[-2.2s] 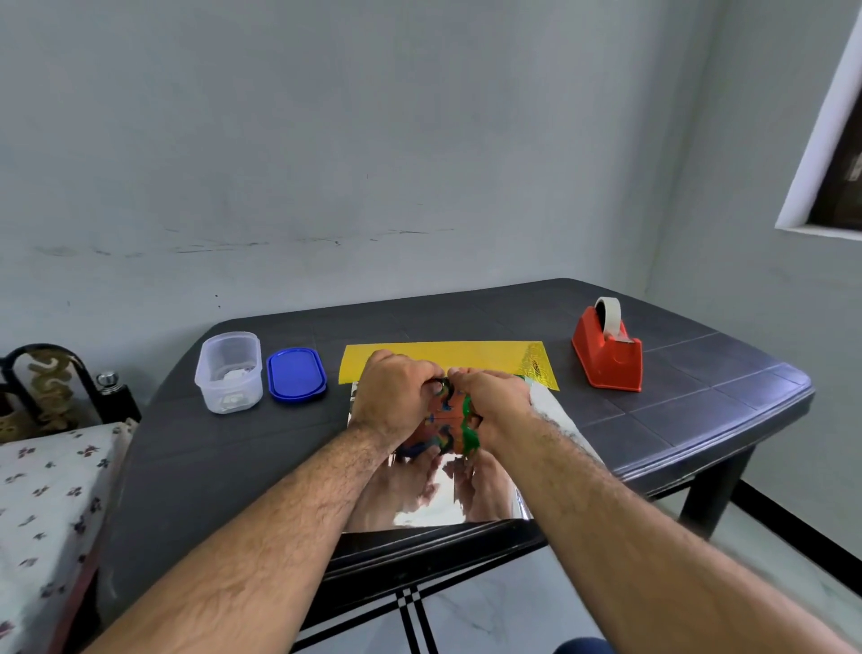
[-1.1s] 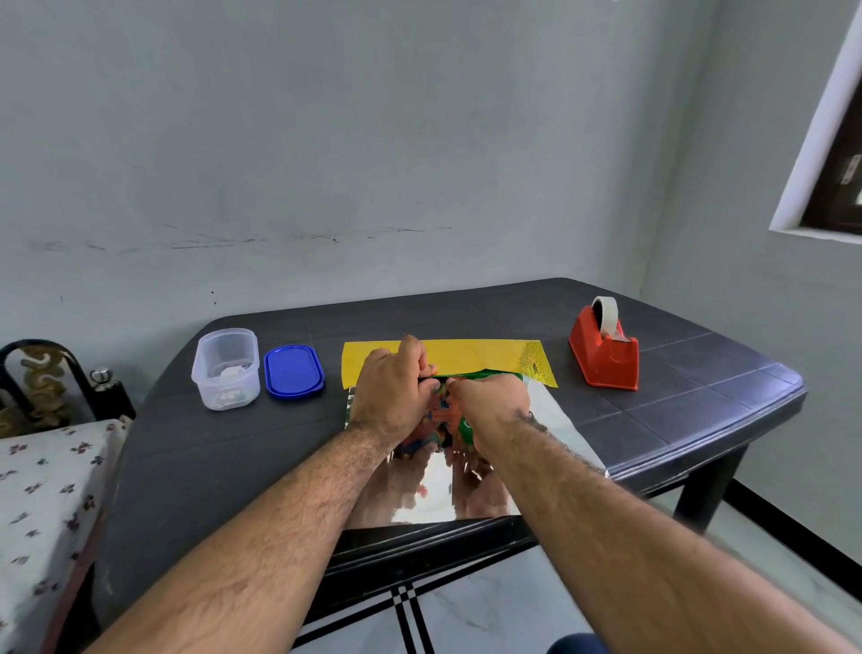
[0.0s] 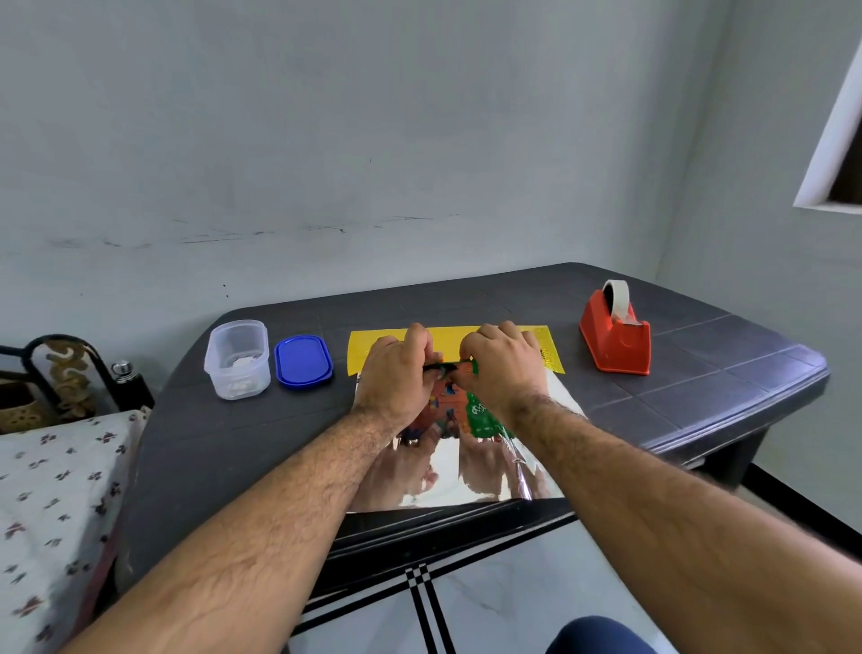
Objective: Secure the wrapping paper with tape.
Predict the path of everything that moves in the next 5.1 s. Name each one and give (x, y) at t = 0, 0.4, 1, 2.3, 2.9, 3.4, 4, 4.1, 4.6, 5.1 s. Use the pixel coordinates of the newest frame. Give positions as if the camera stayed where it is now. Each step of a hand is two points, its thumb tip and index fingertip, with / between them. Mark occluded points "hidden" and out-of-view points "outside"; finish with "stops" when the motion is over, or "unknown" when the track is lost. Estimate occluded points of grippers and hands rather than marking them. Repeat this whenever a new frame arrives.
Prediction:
gold and silver foil wrapping paper: (455, 436) (480, 439) (609, 359) (609, 359) (609, 359) (609, 359) (609, 359) (609, 359) (549, 377) (565, 377)
green and pink Paseo tissue pack: (450, 386) (454, 383) (418, 385) (418, 385) (418, 385) (418, 385) (418, 385) (418, 385) (442, 388) (437, 389)
piece of clear tape: hidden hidden hidden hidden hidden (608, 251) (481, 282) (481, 291) (499, 335) (521, 345)
left hand: (435, 376)/(427, 355) (454, 389)/(434, 340) (577, 325)/(574, 327) (616, 333)/(601, 334) (604, 328)/(597, 328) (605, 260)/(600, 261) (458, 288)/(464, 297) (463, 296)/(469, 308) (489, 336)/(482, 343) (513, 340)/(502, 345)
right hand: (452, 369)/(465, 357) (476, 387)/(497, 358) (639, 317)/(642, 335) (639, 336)/(649, 332) (624, 347)/(641, 350) (606, 252)/(608, 254) (527, 322)/(525, 294) (522, 360)/(504, 323) (526, 366)/(522, 353) (528, 369)/(526, 354)

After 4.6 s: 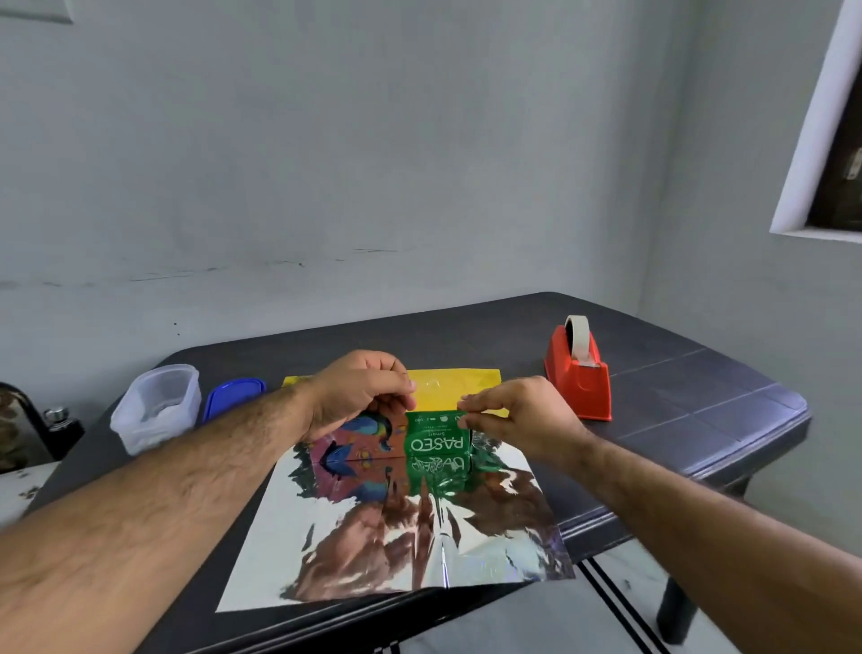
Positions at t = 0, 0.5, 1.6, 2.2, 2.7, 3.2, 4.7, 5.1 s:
gold and silver foil wrapping paper: (397, 472) (409, 471) (403, 475) (399, 476) (401, 476) (393, 477) (427, 473) (427, 473)
green and pink Paseo tissue pack: (395, 434) (391, 434) (395, 435) (395, 437) (412, 442) (394, 443) (465, 410) (465, 410)
piece of clear tape: (427, 386) (452, 396) (444, 408) hidden hidden hidden hidden hidden
left hand: (414, 388)/(409, 394) (445, 390)/(431, 397) (433, 408)/(424, 411) (427, 405)/(421, 391) (433, 423)/(432, 407) (448, 393)/(438, 396) (559, 385)/(565, 385) (540, 302)/(535, 317)
right hand: (462, 418)/(460, 403) (466, 420)/(463, 404) (451, 406)/(468, 410) (453, 409)/(470, 413) (456, 412)/(470, 417) (503, 383)/(526, 404) (584, 371)/(598, 378) (542, 312)/(560, 316)

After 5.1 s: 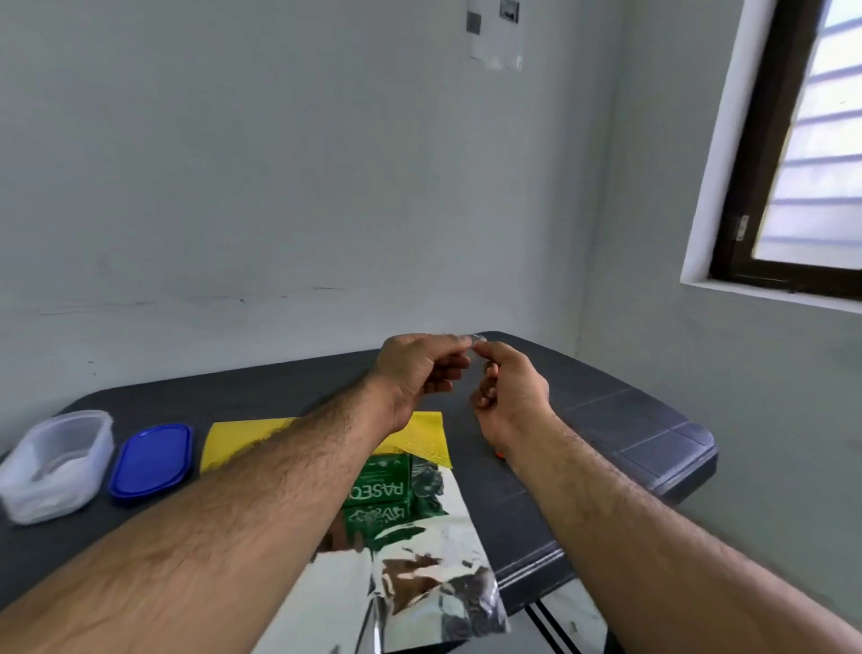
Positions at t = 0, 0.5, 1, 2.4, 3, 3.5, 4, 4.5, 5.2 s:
gold and silver foil wrapping paper: (370, 526) (370, 526) (342, 518) (329, 551) (329, 533) (333, 533) (330, 527) stops
green and pink Paseo tissue pack: (370, 480) (370, 480) (216, 510) (199, 519) (208, 515) (220, 510) (244, 501) (256, 499) (241, 500)
piece of clear tape: (475, 338) (266, 366) hidden hidden (201, 438) (219, 413) (291, 419) (291, 412) (252, 404)
left hand: (466, 344)/(463, 357) (245, 371)/(249, 376) (218, 492)/(189, 449) (198, 483)/(184, 439) (197, 476)/(172, 452) (222, 475)/(196, 425) (292, 481)/(268, 424) (299, 479)/(267, 419) (276, 476)/(227, 421)
right hand: (469, 352)/(486, 357) (323, 356)/(343, 379) (300, 461)/(278, 457) (275, 503)/(230, 459) (310, 480)/(289, 441) (328, 496)/(305, 447) (273, 559)/(302, 557) (274, 556)/(301, 561) (290, 552)/(295, 554)

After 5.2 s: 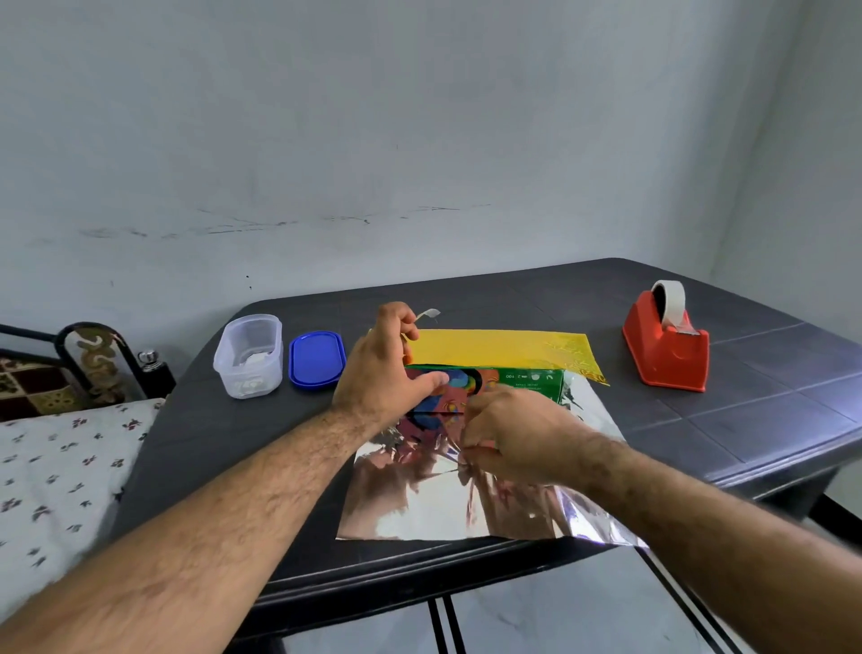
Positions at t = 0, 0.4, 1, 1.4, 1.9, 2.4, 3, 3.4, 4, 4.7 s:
green and pink Paseo tissue pack: (482, 384) (472, 394) (466, 395) (466, 396) (465, 397) (464, 396) (465, 396) (462, 390) (453, 394) (454, 391)
piece of clear tape: (428, 313) (430, 314) (430, 326) (426, 342) (427, 369) hidden hidden hidden hidden hidden
left hand: (449, 380)/(410, 326) (451, 380)/(411, 326) (412, 361)/(411, 334) (415, 347)/(410, 352) (423, 365)/(415, 366) (424, 371)/(414, 361) (441, 362)/(441, 358) (440, 387)/(435, 373) (416, 377)/(410, 370) (429, 371)/(423, 343)
right hand: (468, 445)/(470, 449) (466, 386)/(451, 363) (464, 381)/(450, 367) (465, 386)/(452, 370) (467, 389)/(455, 370) (466, 384)/(453, 371) (467, 386)/(453, 370) (440, 384)/(439, 360) (456, 374)/(448, 368) (461, 380)/(474, 389)

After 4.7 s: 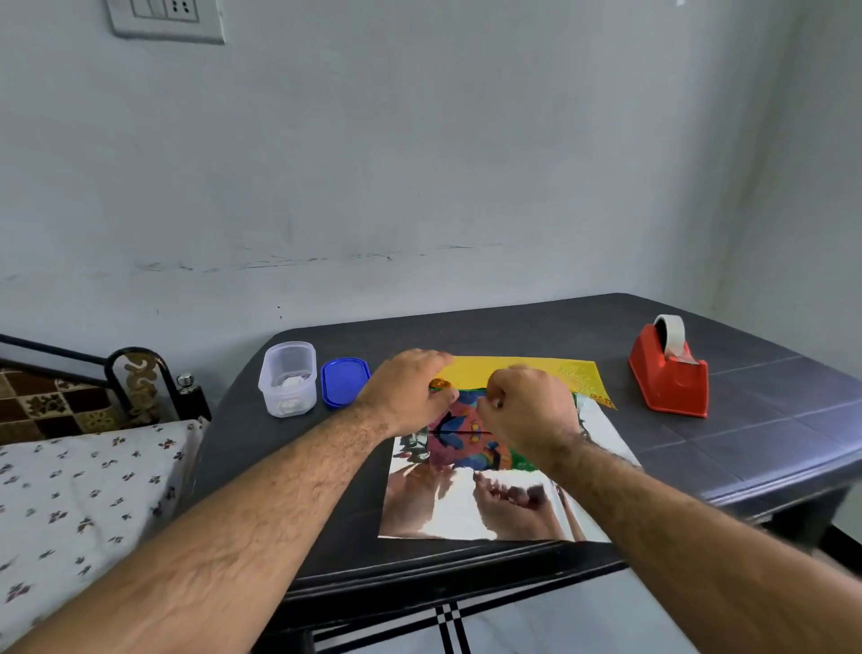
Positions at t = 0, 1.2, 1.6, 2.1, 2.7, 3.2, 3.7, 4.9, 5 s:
gold and silver foil wrapping paper: (492, 452) (500, 431) (488, 445) (491, 444) (498, 436) (520, 426) (513, 370) (492, 413) (481, 437)
green and pink Paseo tissue pack: (478, 411) (495, 401) (486, 408) (483, 406) (460, 440) (531, 479) hidden hidden hidden
left hand: (456, 393)/(449, 368) (476, 391)/(469, 318) (470, 411)/(452, 331) (474, 408)/(454, 317) (515, 394)/(443, 329) (467, 379)/(450, 368) (420, 354)/(383, 327) (477, 465)/(489, 464) (464, 392)/(464, 400)
right hand: (485, 401)/(497, 410) (459, 486)/(475, 468) (485, 475)/(501, 454) (504, 493)/(505, 457) (479, 363)/(491, 405) (461, 375)/(504, 363) (476, 322)/(515, 302) (496, 423)/(481, 377) (494, 447)/(478, 394)

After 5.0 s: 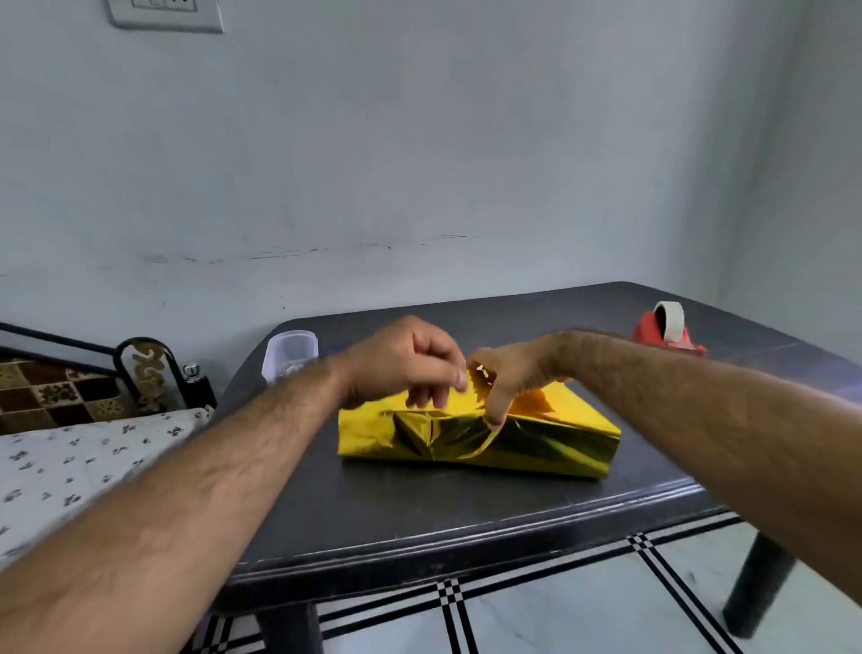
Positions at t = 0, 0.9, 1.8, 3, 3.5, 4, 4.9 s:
left hand: (459, 376)/(460, 384) (485, 450)/(501, 356) (467, 432)/(472, 341) (535, 370)/(507, 355) (498, 441)/(502, 353) (496, 423)/(490, 335) (491, 472)/(490, 350)
right hand: (490, 431)/(476, 381) (546, 398)/(523, 381) (533, 384)/(526, 378) unknown

